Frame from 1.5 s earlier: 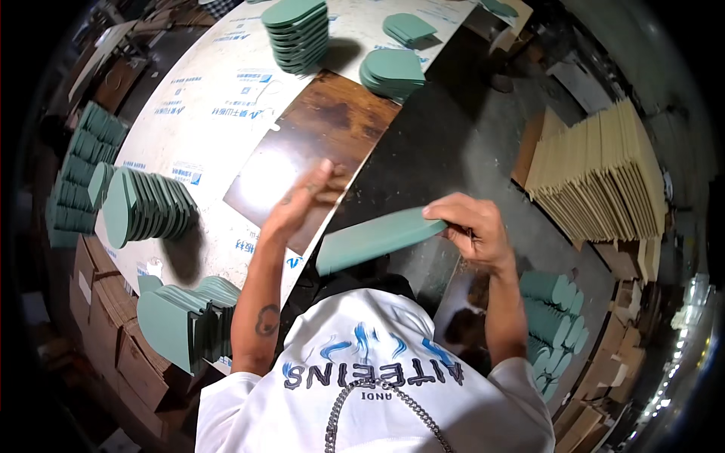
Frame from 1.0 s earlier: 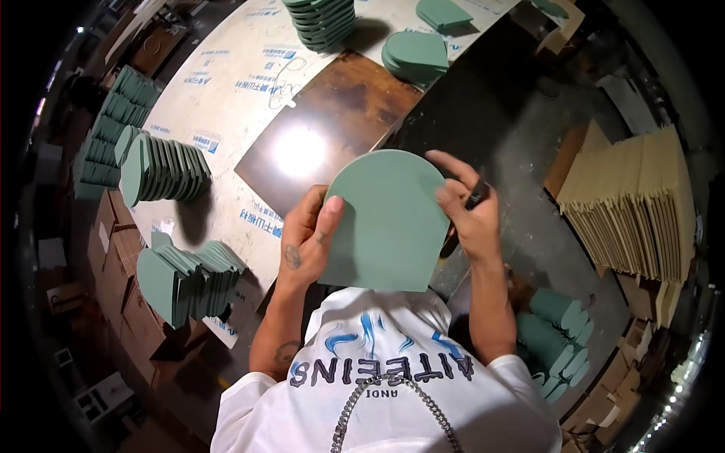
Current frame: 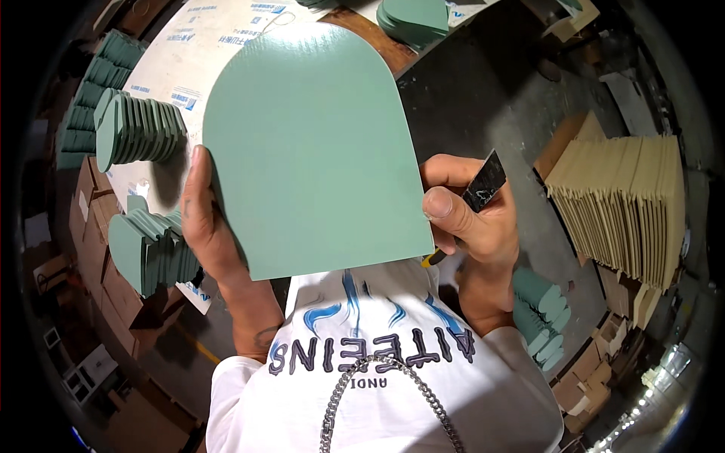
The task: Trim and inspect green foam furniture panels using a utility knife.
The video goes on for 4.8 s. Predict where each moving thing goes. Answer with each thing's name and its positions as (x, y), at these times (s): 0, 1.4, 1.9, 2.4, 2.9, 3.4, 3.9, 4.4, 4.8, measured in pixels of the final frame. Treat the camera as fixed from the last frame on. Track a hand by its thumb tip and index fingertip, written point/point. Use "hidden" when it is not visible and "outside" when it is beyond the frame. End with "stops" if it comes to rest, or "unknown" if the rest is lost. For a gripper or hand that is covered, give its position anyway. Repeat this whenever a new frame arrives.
green arch-shaped panel: (317, 156) outside stops
green arch-shaped panel: (416, 12) (414, 27) (344, 55) (335, 88) (329, 138) (316, 115) stops
yellow and black utility knife: (467, 206) (481, 21) (486, 131) (414, 228) (370, 186) (373, 181) (349, 155) (357, 150) (349, 128)
left hand: (219, 181)/(202, 142) (388, 33)/(378, 39) (307, 64)/(314, 68) (342, 87)/(330, 65) (339, 136)/(340, 109) (317, 97)/(308, 78) (313, 91)/(299, 79) (307, 88)/(296, 77) (303, 91)/(293, 75)
right hand: (422, 198)/(415, 217) outside (494, 91)/(478, 97) (417, 210)/(404, 210) (372, 171)/(367, 173) (371, 176)/(373, 168) (352, 172)/(356, 152) (359, 163)/(364, 146) (352, 141)/(357, 127)

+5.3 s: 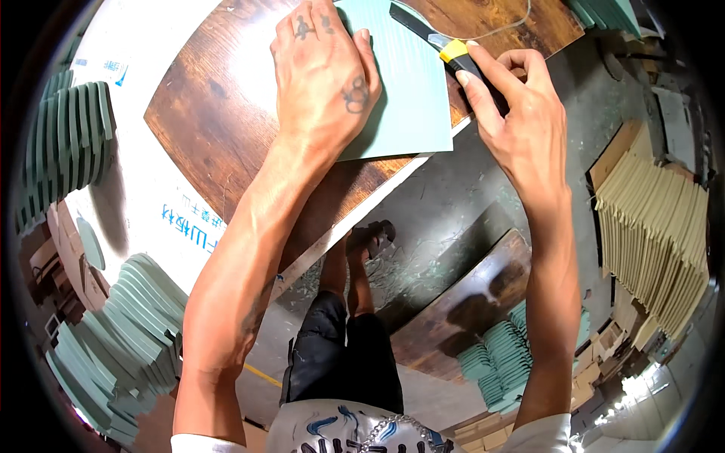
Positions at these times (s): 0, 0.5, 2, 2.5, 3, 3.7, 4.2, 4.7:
green arch-shaped panel: (383, 79) (354, 67) (364, 33) (363, 24) (358, 9) (362, 6) (353, 11) (361, 13)
yellow and black utility knife: (455, 55) (468, 110) (455, 35) (477, 53) (470, 34) (471, 23) outside (569, 44)
left hand: (354, 35)/outside (349, 16)/(314, 11) (346, 3)/outside outside outside outside outside (357, 2)/outside
right hand: (467, 78)/(474, 54) (474, 139)/(485, 107) (477, 60)/(471, 17) (494, 80)/(484, 32) (492, 59)/(474, 12) (492, 42)/(473, 1) outside (522, 51)/(529, 51)

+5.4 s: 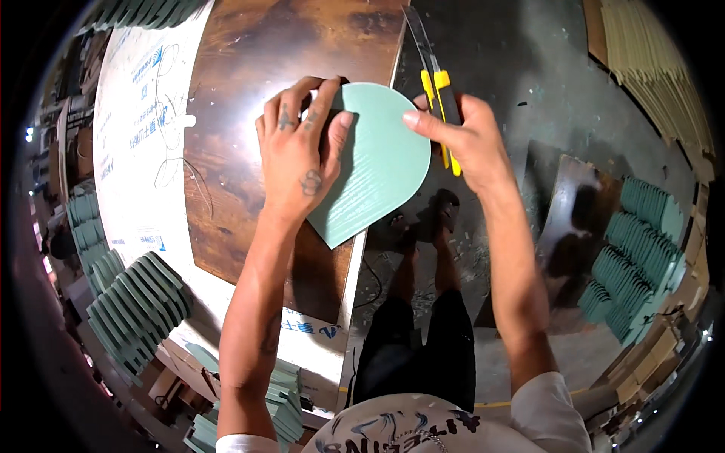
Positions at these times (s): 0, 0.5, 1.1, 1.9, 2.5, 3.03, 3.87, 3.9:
green arch-shaped panel: (357, 159) (354, 154) (366, 169) (369, 169) stops
yellow and black utility knife: (438, 100) (457, 148) (475, 140) (391, 96) hidden hidden (455, 227) (458, 226)
left hand: (347, 117)/(338, 83) (340, 106)/(327, 79) (359, 118)/(349, 82) (353, 117)/(340, 85) (354, 116)/(338, 82) (353, 109)/(339, 82) (339, 109)/(324, 95) (338, 110)/(328, 99)
right hand: (409, 119)/(416, 113) (426, 157)/(421, 152) (486, 116)/(458, 104) (409, 102)/(385, 87) (444, 161)/(415, 147) (403, 242)/(383, 233) (445, 197)/(399, 200) (442, 215)/(396, 217)

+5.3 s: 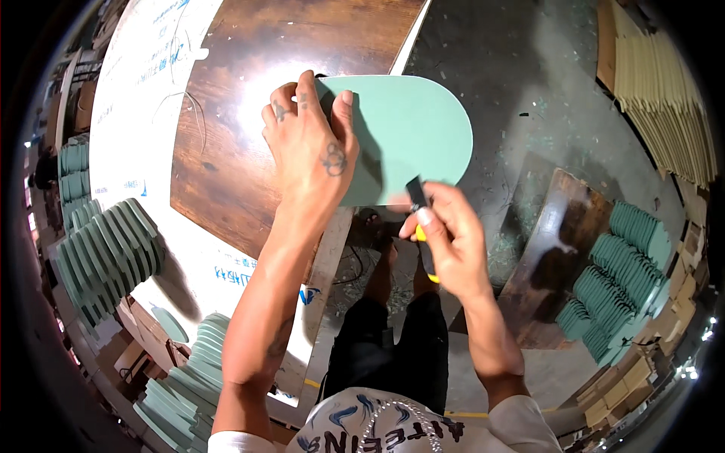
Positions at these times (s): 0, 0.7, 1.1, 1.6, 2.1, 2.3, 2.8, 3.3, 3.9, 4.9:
green arch-shaped panel: (387, 138) (361, 151) (352, 166) (360, 168) (362, 168) (359, 170) (363, 172) (358, 171) (373, 189) (358, 161)
yellow and black utility knife: (424, 229) (433, 233) (386, 270) (435, 129) (421, 103) (436, 134) (466, 213) (435, 251) (455, 196) (432, 332)
left hand: (345, 95)/(305, 77) (198, 124)/(179, 131) (301, 134)/(272, 120) (380, 134)/(365, 94) (377, 134)/(364, 94) (378, 134)/(361, 96) (371, 125)/(365, 95) (367, 123)/(367, 89) (364, 132)/(348, 106) (344, 111)/(341, 79)
right hand: (418, 212)/(413, 190) (427, 202)/(420, 184) (385, 267)/(379, 252) (436, 124)/(429, 100) (422, 104)/(413, 82) (425, 161)/(397, 144) (414, 230)/(390, 219) (400, 247)/(380, 231) (417, 191)/(411, 161) (440, 314)/(431, 304)

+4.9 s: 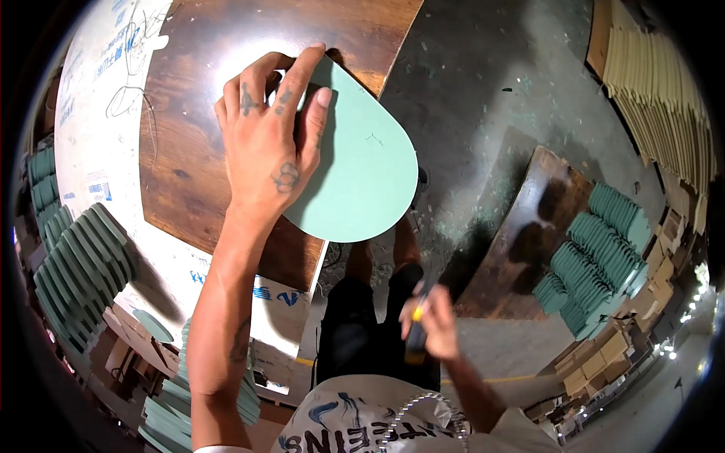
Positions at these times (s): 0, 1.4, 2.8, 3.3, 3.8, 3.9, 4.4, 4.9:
green arch-shaped panel: (342, 153) (341, 152) (327, 157) (320, 161) (310, 168) (314, 166) (320, 170) (302, 174)
yellow and black utility knife: (418, 322) hidden (422, 211) (423, 208) (419, 212) (421, 212) (413, 216) (411, 210)
left hand: (326, 94)/(324, 55) (307, 83)/(304, 42) (391, 230)/(381, 176) (323, 193)/(274, 145) (222, 144)/(190, 140) (290, 160)/(256, 124) (327, 136)/(311, 96) (343, 227)/(387, 187)
right hand: (426, 304)/(416, 292) (422, 179)/(416, 146) (418, 172)/(414, 150) (418, 165)/(406, 151) (401, 176)/(400, 158) (405, 177)/(403, 158) (400, 171)/(393, 152) (437, 154)/(419, 159)

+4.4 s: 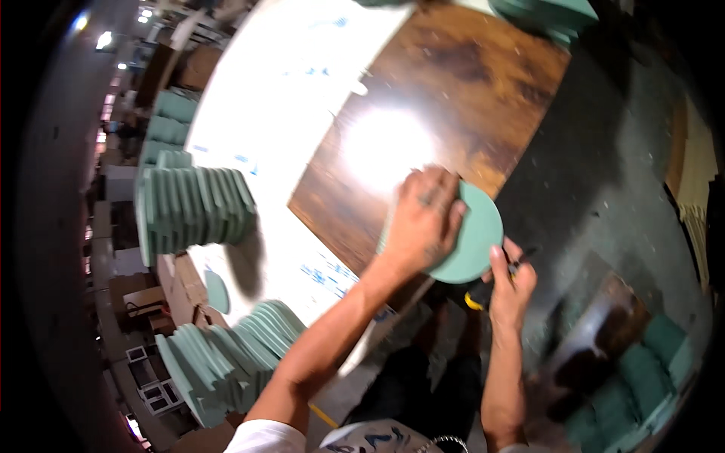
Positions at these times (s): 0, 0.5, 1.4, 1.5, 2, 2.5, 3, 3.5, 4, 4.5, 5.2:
green arch-shaped panel: (444, 229) (432, 226) (454, 173) (458, 164) (465, 140) (471, 136) (469, 137) (497, 125) (470, 126) (467, 139) (469, 141)
yellow and black utility knife: (494, 283) (493, 281) (496, 337) (513, 317) (535, 241) (527, 213) (536, 224) (324, 233) (455, 155) (513, 211) (527, 204)
left hand: (457, 207)/(456, 177) (446, 272)/(487, 248) (458, 144)/(449, 114) (459, 139)/(448, 109) (461, 109)/(447, 82) (459, 108)/(444, 79) (465, 113)/(447, 86) (492, 105)/(471, 80) (463, 109)/(444, 82) (456, 105)/(443, 83) (459, 109)/(436, 87)
right hand: (495, 247)/(494, 235) (522, 243)/(509, 245) (493, 320)/(497, 308) (506, 306)/(519, 280) (527, 262)/(544, 235) (524, 237)/(543, 212) (532, 240)/(549, 220) (350, 261)/(312, 201) (451, 167)/(456, 131) (511, 241)/(528, 215) (525, 227)/(540, 206)

